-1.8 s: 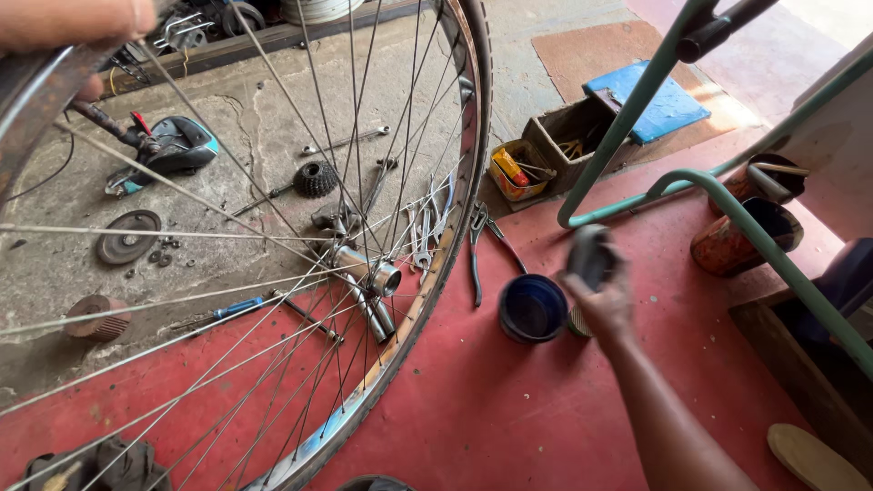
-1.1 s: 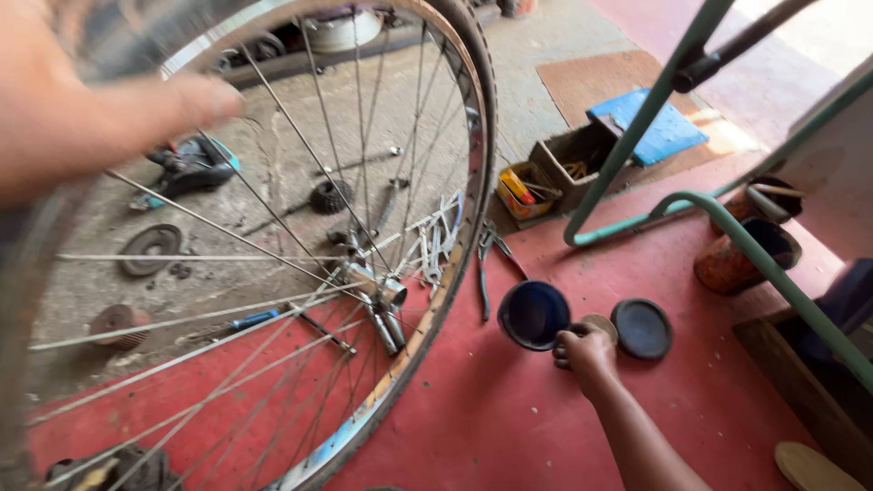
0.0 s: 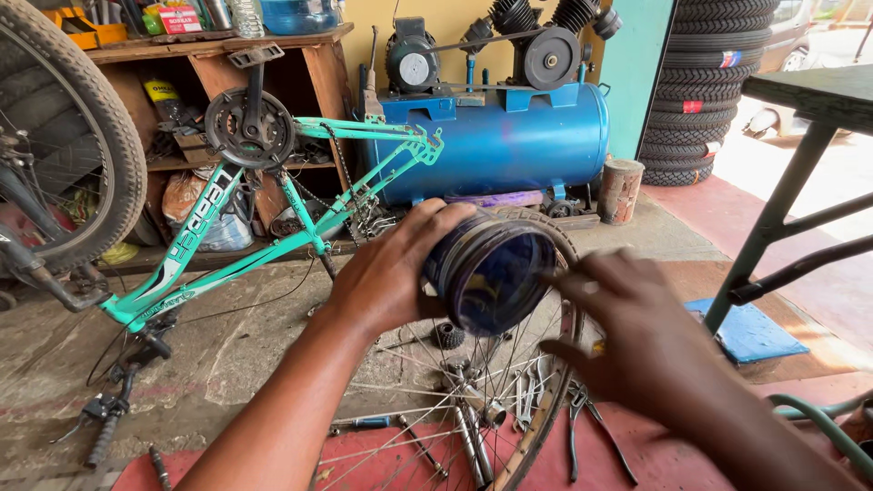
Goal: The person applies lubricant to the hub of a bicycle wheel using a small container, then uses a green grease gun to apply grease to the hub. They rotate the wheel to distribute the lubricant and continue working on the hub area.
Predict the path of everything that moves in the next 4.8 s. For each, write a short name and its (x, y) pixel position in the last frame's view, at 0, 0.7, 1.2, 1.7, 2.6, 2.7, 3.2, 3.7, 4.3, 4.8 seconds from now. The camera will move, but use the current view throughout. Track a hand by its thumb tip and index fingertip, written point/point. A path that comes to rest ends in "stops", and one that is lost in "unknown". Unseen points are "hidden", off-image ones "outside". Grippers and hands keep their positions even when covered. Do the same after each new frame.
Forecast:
bicycle wheel: (457, 386) (468, 413) (395, 429) (367, 418) (377, 407) (375, 406) (356, 385) (229, 386) (162, 420) (167, 415)
dark blue grease tub: (488, 270) (512, 276) (348, 259) (291, 255) (287, 264) (288, 265) (145, 260) (94, 299) outside outside
left hand: (463, 310)/(467, 207) (476, 325)/(497, 216) (349, 340)/(290, 226) (311, 334)/(253, 230) (322, 333)/(286, 239) (315, 336)/(278, 245) (216, 343)/(196, 272) (129, 385)/(65, 304) (55, 397)/outside (55, 396)/outside
right hand: (542, 346)/(534, 271) (520, 371)/(506, 306) (530, 340)/(523, 323) (450, 455)/(443, 429) (446, 448)/(442, 422) (459, 423)/(459, 403) (419, 357)/(437, 345) (258, 403)/(281, 346) (274, 470)/(268, 428) (262, 474)/(257, 426)

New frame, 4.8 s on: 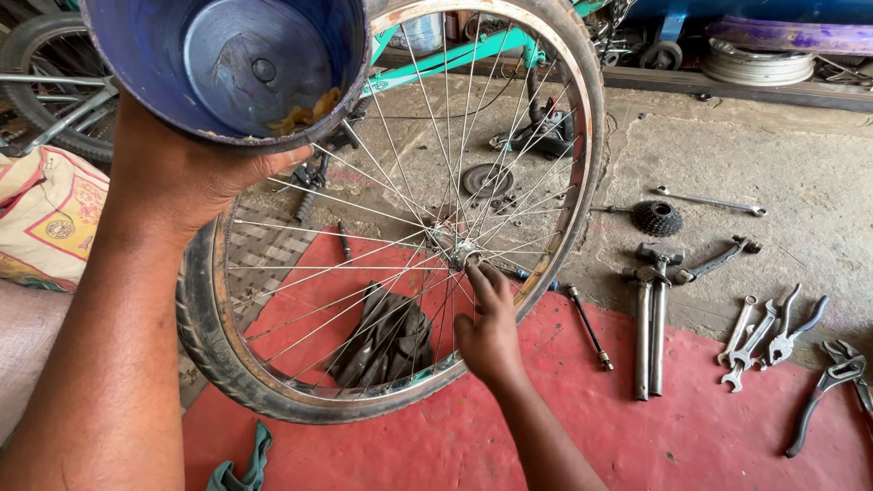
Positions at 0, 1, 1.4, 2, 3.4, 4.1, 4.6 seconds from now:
bicycle wheel: (420, 225) (414, 233) (406, 231) (361, 249) (373, 242) (376, 229) (380, 230)
dark blue grease tub: (229, 57) (143, 99) (116, 104) (328, 132) (303, 91) (290, 89) (293, 93)
left hand: (310, 157)/(236, 20) (251, 224)/(195, 93) (217, 244)/(158, 88) (323, 214)/(215, 9) (296, 173)/(211, 3) (300, 153)/(205, 21) (304, 162)/(209, 25)
right hand: (471, 313)/(475, 263) (514, 205)/(508, 215) (475, 219)/(510, 195) (458, 164)/(468, 63) (469, 305)/(472, 281) (437, 307)/(446, 265) (447, 279)/(443, 256)

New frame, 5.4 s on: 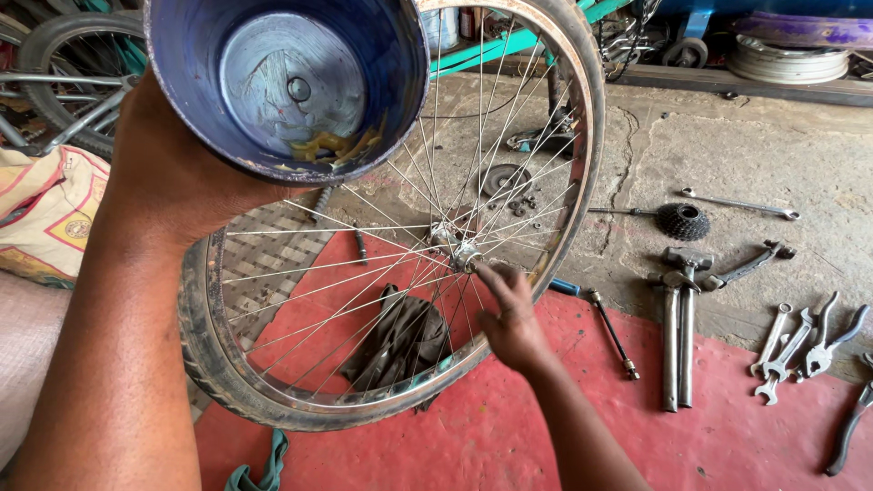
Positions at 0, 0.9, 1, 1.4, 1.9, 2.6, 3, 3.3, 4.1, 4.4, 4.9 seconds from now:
bicycle wheel: (423, 229) (398, 299) (386, 330) (500, 422) (410, 345) (444, 209) (448, 190) (434, 192) (440, 194) (426, 200) (346, 308)
dark blue grease tub: (286, 75) outside outside hidden outside outside (260, 3) (268, 12) (272, 11) outside (277, 28)
left hand: (341, 170)/(271, 29) (248, 147)/outside outside unknown
right hand: (483, 317)/(476, 265) (561, 154)/(587, 99) (545, 22)/outside (455, 161)/outside (546, 123)/outside (489, 324)/(503, 277) (485, 325)/(478, 285) (489, 321)/(466, 288) (479, 313)/(491, 247) (481, 315)/(475, 258) (544, 115)/outside

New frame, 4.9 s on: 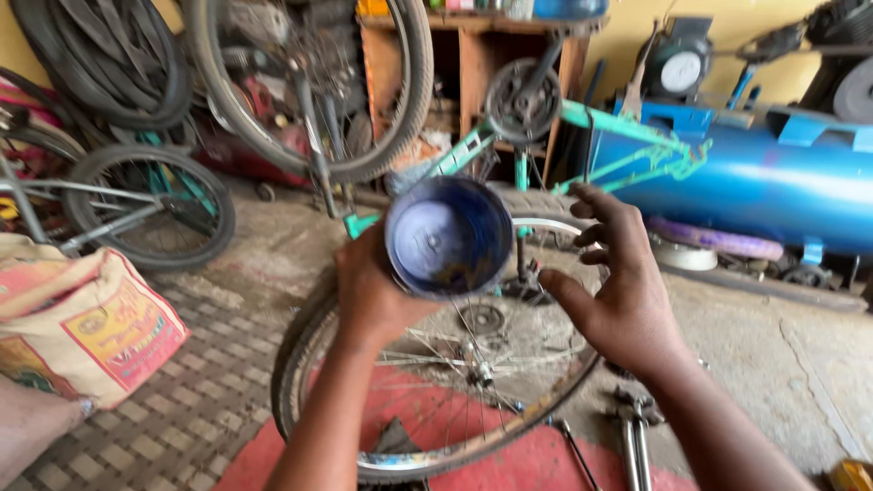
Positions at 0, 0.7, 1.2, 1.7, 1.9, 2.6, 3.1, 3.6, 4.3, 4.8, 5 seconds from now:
bicycle wheel: (457, 352) (447, 372) (445, 365) (446, 329) (452, 319) (456, 315) (458, 321) (452, 321) (512, 309) (483, 302) (473, 302)
dark blue grease tub: (447, 237) (485, 258) (468, 236) (397, 200) (389, 200) (387, 216) (367, 223) (282, 230) (404, 222) (356, 209) (339, 211)
left hand: (468, 279)/(423, 204) (491, 303)/(437, 208) (490, 282)/(428, 201) (428, 255)/(389, 221) (422, 248)/(374, 202) (421, 255)/(380, 205) (404, 272)/(379, 225) (322, 285)/(297, 234) (443, 264)/(423, 208) (397, 239)/(368, 194) (382, 238)/(350, 197)
right hand: (544, 278)/(576, 195) (529, 299)/(520, 286) (534, 298)/(499, 265) (488, 398)/(492, 366) (468, 398)/(473, 367) (436, 372)/(464, 352) (505, 347)/(499, 353) (517, 314)/(535, 326) (518, 351)/(520, 315) (530, 359)/(493, 338) (530, 352)/(485, 337)

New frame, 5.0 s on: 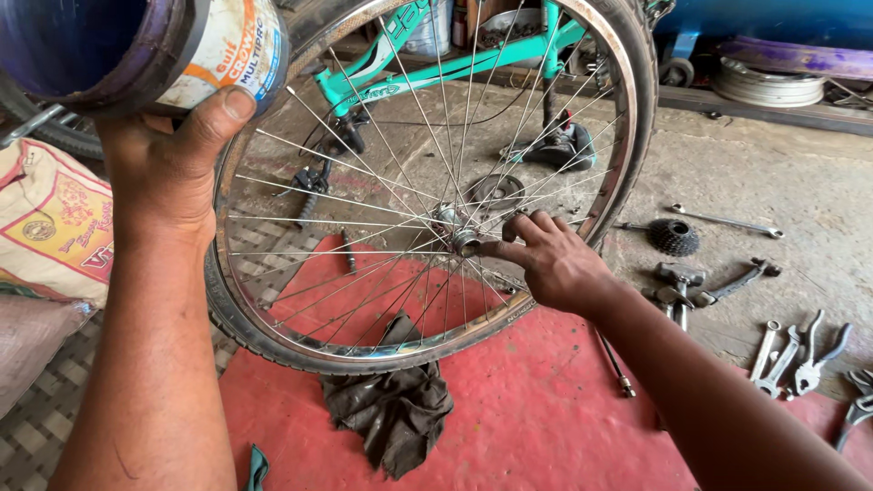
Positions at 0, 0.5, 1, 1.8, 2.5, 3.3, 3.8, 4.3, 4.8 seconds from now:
bicycle wheel: (439, 205) (434, 207) (430, 237) (374, 364) (394, 278) (380, 239) (382, 235) (383, 234) (377, 240)
dark blue grease tub: (143, 55) (141, 63) (246, 81) (320, 144) (210, 72) (62, 114) (78, 133) (56, 132) (56, 118)
left hand: (244, 105)/(179, 26) (246, 112)/(167, 21) (296, 149)/(214, 69) (393, 194)/(161, 3) (290, 160)/(162, 57) (176, 176)/(85, 116) (172, 192)/(86, 134) (170, 195)/(74, 131) (179, 189)/(81, 120)
right hand: (538, 258)/(477, 243) (450, 317)/(463, 250) (494, 210)/(510, 101) (458, 247)/(466, 201) (534, 259)/(534, 224) (420, 277)/(424, 252) (426, 305)/(440, 266) (432, 261)/(424, 263) (420, 331)/(426, 271)

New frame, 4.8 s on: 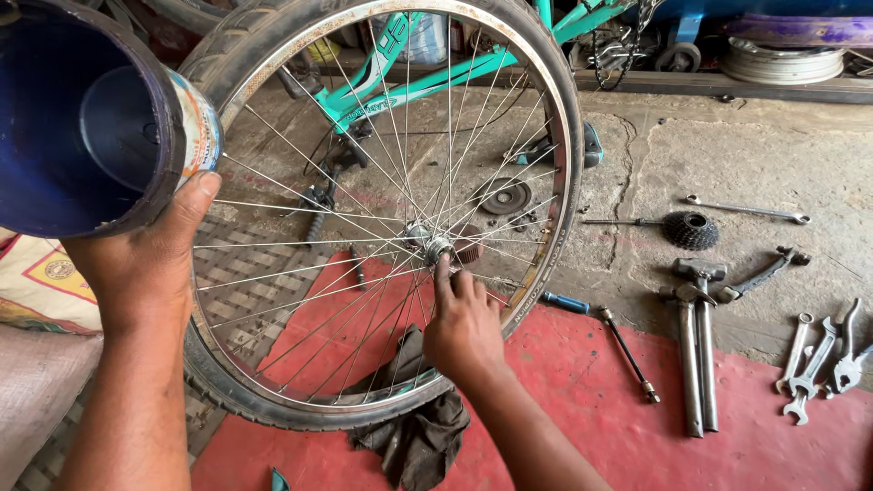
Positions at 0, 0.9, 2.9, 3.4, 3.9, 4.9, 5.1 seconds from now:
bicycle wheel: (398, 225) (397, 200) hidden hidden hidden (373, 347) (378, 355)
dark blue grease tub: (98, 123) (121, 67) outside outside outside hidden hidden
small round green container: hidden hidden outside outside outside (243, 344) (218, 362)
left hand: (212, 182)/(123, 121) (251, 120)/(187, 66) unknown
right hand: (442, 319)/(444, 259) (520, 226)/(460, 235) outside outside outside (342, 178)/(413, 25) (455, 189)/(503, 45)

